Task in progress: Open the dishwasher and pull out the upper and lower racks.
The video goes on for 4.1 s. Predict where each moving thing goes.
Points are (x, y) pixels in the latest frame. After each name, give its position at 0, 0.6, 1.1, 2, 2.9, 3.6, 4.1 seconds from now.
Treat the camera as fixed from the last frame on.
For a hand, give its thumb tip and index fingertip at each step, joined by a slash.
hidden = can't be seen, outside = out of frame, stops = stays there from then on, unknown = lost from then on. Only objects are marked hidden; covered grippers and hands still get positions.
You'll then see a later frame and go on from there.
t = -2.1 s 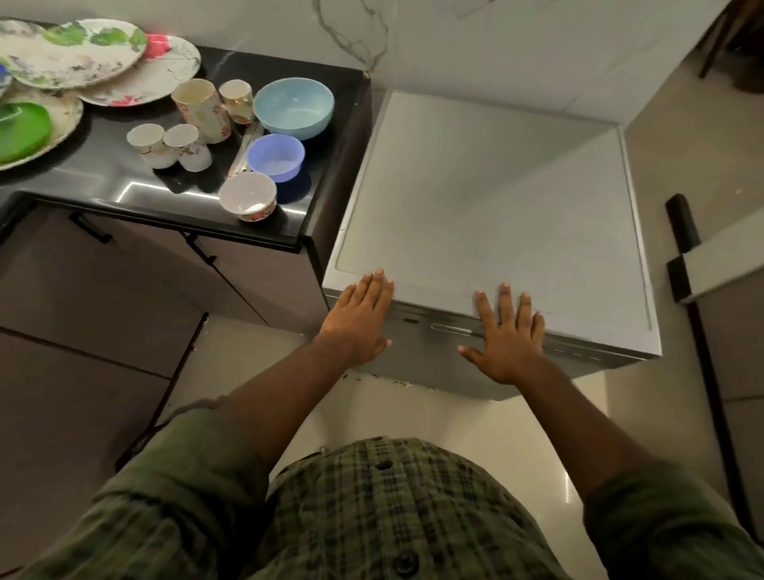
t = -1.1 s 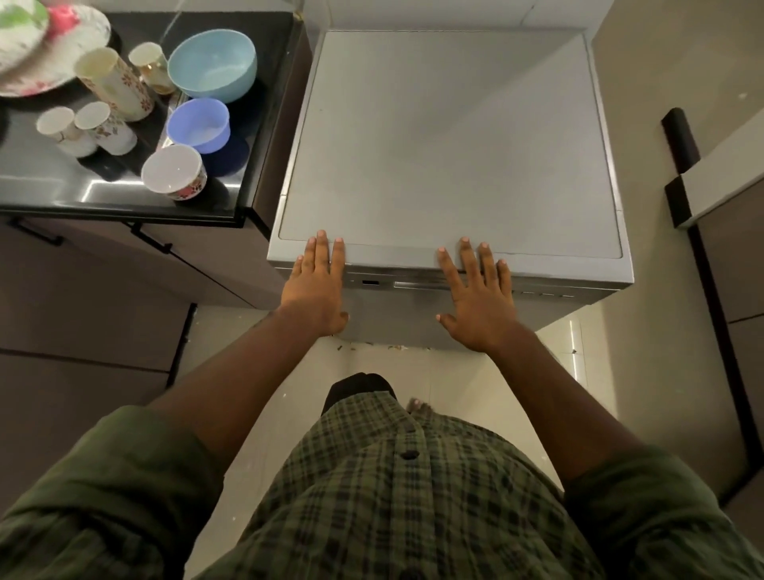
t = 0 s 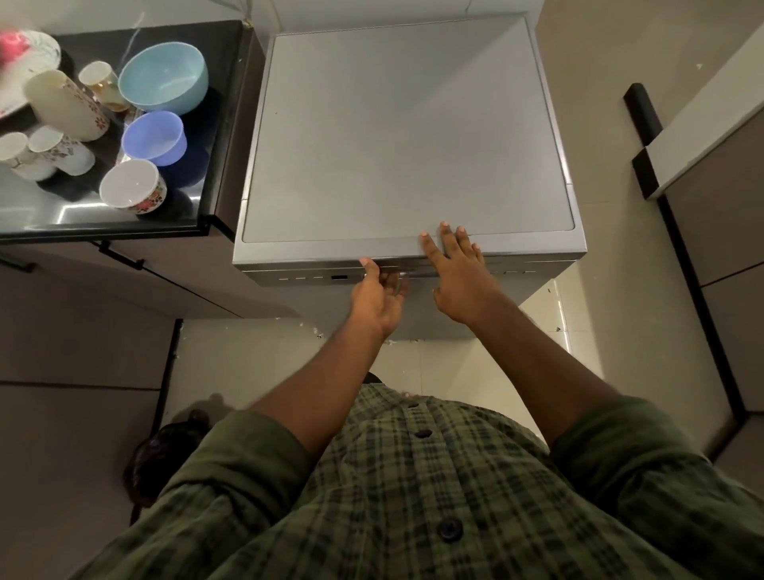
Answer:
silver dishwasher door: (412, 293) (414, 296) (413, 290) (410, 302) (400, 421) (406, 416) (414, 413)
left hand: (371, 256)/(394, 260) (371, 253)/(389, 266) (371, 254)/(380, 271) (371, 318)/(347, 273) (360, 525)/(358, 500) (372, 542)/(374, 510) (371, 561)/(373, 522)
right hand: (442, 286)/(429, 227) (449, 284)/(430, 226) (449, 285)/(430, 226) (435, 345)/(438, 282) (423, 510)/(440, 485) (415, 543)/(419, 498) (416, 552)/(418, 508)

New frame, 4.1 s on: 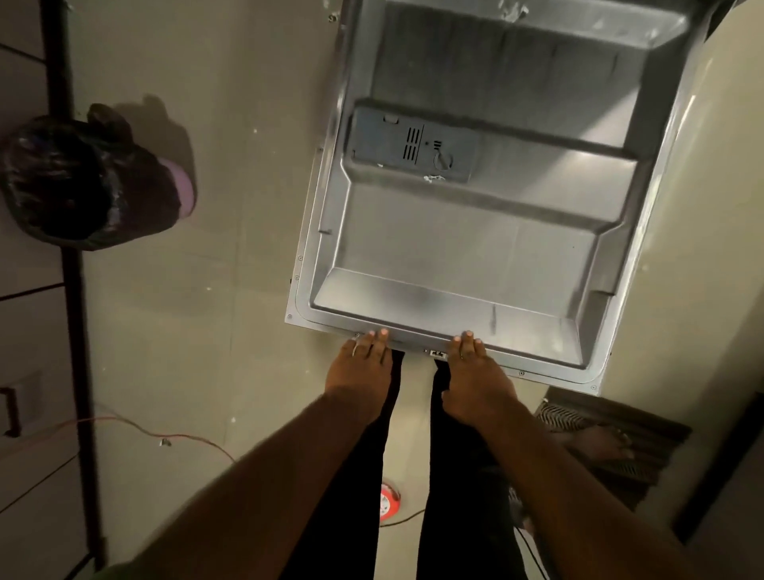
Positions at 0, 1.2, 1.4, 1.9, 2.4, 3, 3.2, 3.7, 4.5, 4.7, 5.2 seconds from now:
silver dishwasher door: (487, 191) (455, 231) stops
left hand: (376, 382)/(387, 335) (464, 111)/(482, 27) (494, 50)/outside outside (508, 96)/(524, 9) (468, 235)/(479, 162) (466, 235)/(479, 154) (463, 256)/(477, 163) (499, 169)/(514, 77) outside outside
right hand: (445, 386)/(459, 332) (522, 123)/(564, 47) (552, 5)/outside outside (564, 90)/(563, 22) (511, 237)/(525, 166) (508, 235)/(528, 163) (504, 251)/(524, 171) (517, 204)/(565, 123) outside outside

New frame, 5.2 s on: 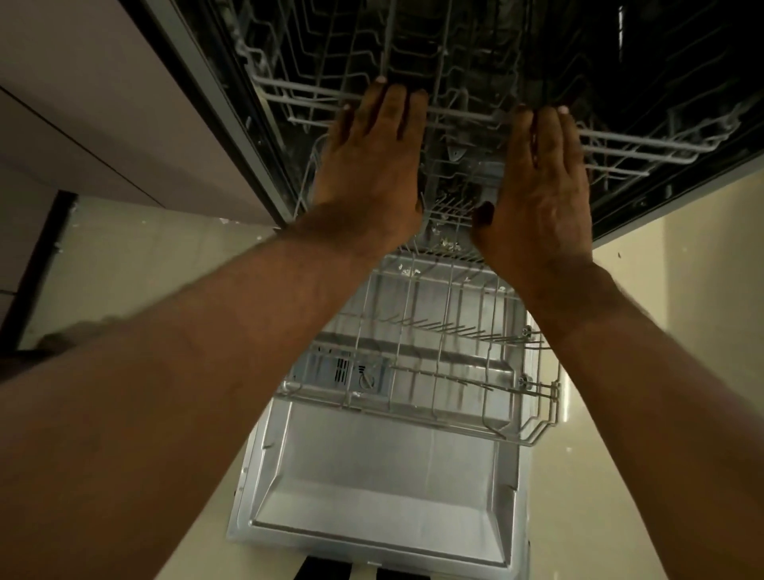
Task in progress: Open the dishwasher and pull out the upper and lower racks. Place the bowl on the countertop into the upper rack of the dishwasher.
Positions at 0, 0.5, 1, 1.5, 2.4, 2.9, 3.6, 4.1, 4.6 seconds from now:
upper wire dish rack: (466, 72) (459, 112) (452, 171) (453, 236) (453, 329) stops
left hand: (410, 191)/(412, 79) (399, 266)/(396, 148) (391, 380)/(379, 254) (360, 543)/(362, 390) outside outside unknown
right hand: (481, 204)/(540, 105) (472, 276)/(523, 172) (469, 387)/(518, 272) (472, 567)/(504, 415) outside outside unknown

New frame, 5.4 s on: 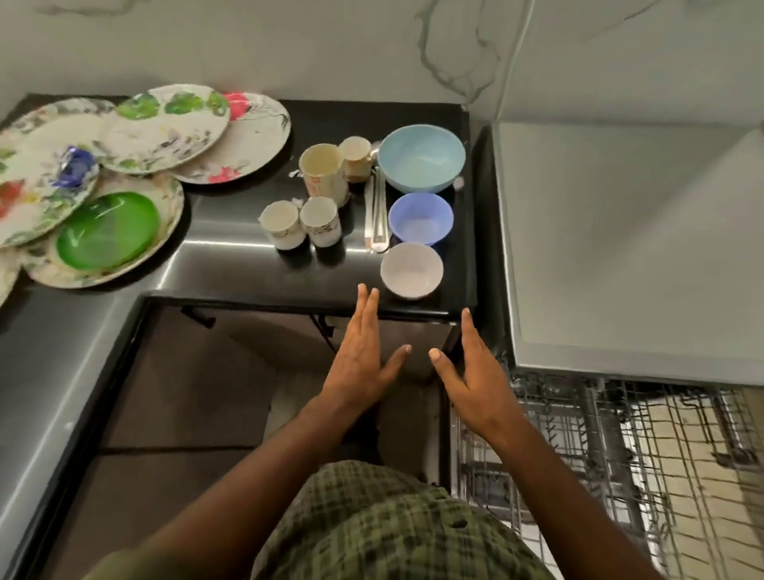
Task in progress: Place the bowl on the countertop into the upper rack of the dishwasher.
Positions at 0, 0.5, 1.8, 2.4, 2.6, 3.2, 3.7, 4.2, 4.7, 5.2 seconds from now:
small white floral bowl: (412, 271) (407, 269) (639, 413) (701, 562) (743, 577) (701, 556) (702, 564) stops
left hand: (410, 347)/(372, 290) (400, 298)/(390, 244) (638, 435)/(666, 385) (591, 474)/(604, 451) (575, 473)/(589, 445) (576, 468)/(594, 440) (587, 439)/(616, 408) (514, 325)/(535, 301) (432, 271)/(442, 249) (420, 255)/(425, 227)
right hand: (434, 352)/(466, 308) (419, 298)/(435, 252) (682, 438)/(632, 398) (741, 564)/(711, 563) (745, 546)/outside (669, 546)/(746, 564) (623, 475)/(685, 463) (550, 346)/(574, 312) (435, 280)/(440, 252) (437, 285)/(438, 255)

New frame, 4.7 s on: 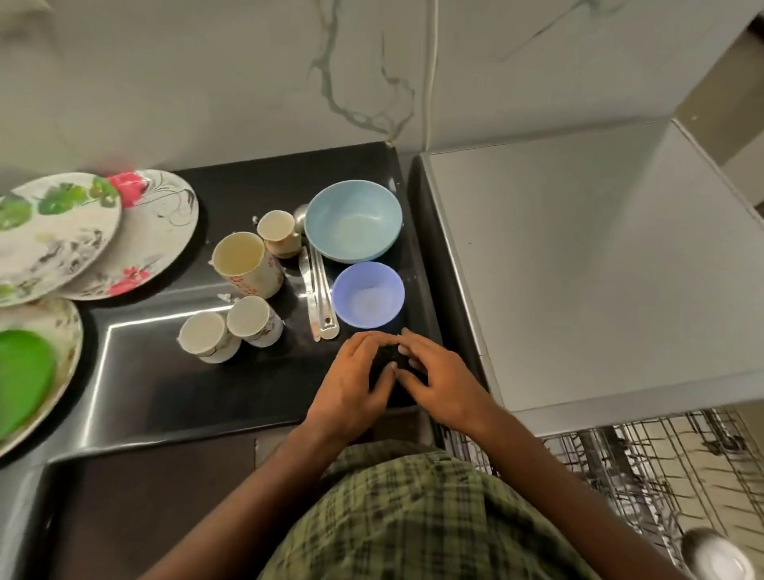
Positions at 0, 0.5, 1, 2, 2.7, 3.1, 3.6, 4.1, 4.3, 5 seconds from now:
small periwinkle plastic bowl: (368, 295) (368, 295) (390, 299) (656, 475) (711, 515) (688, 486) (691, 485) stops
left hand: (392, 367)/(398, 339) (375, 343)/(374, 310) (372, 344)/(389, 326) (598, 469)/(649, 452) (645, 548)/(654, 532) (634, 537)/(635, 522) (637, 532)/(632, 513) (628, 504)/(644, 494) (584, 460)/(605, 447) (403, 348)/(416, 329)
right hand: (398, 372)/(396, 334) (401, 374)/(394, 336) (414, 363)/(411, 340) (722, 511)/(652, 455) (736, 512)/(749, 534) (671, 510)/(703, 491) (669, 503)/(684, 487) (651, 506)/(658, 482) (645, 482)/(650, 456) (410, 343)/(405, 312)

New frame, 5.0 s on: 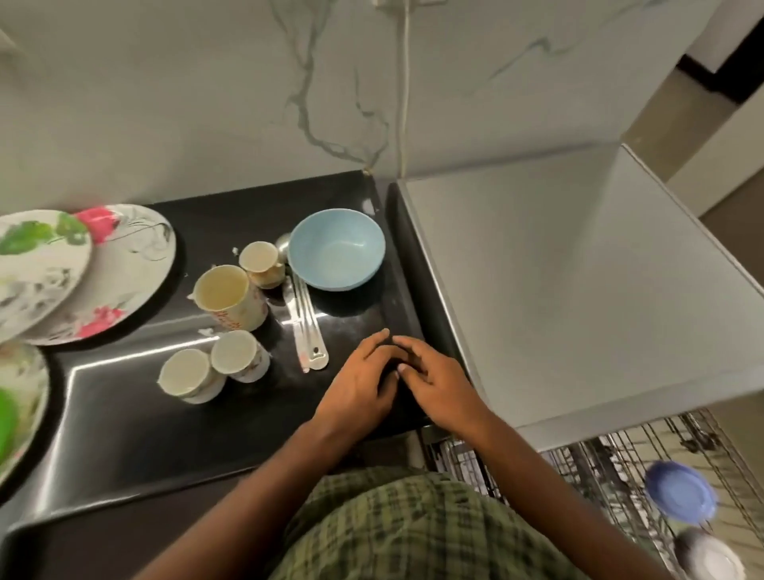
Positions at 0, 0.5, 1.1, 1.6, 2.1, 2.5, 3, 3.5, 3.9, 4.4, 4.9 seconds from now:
large light blue bowl: (337, 249) (337, 249) (334, 248) (432, 286) (613, 435) (694, 534) (711, 560) (664, 485) (658, 418) (636, 425) (642, 425)
left hand: (393, 373)/(405, 353) (365, 326)/(361, 320) (343, 279)/(342, 289) (405, 326)/(415, 328) (584, 393)/(564, 427) (651, 485)/(635, 489) (670, 502)/(665, 489) (679, 519)/(673, 512) (672, 518)/(669, 513) (661, 521)/(658, 516) (662, 523)/(658, 518)
right hand: (401, 367)/(393, 337) (389, 370)/(383, 333) (388, 390)/(374, 355) (483, 345)/(470, 333) (685, 466)/(588, 410) outside/(676, 500) (740, 555)/(663, 495) (709, 494)/(691, 484) (681, 429)/(663, 426) (663, 452)/(653, 454) (639, 458)/(644, 452)

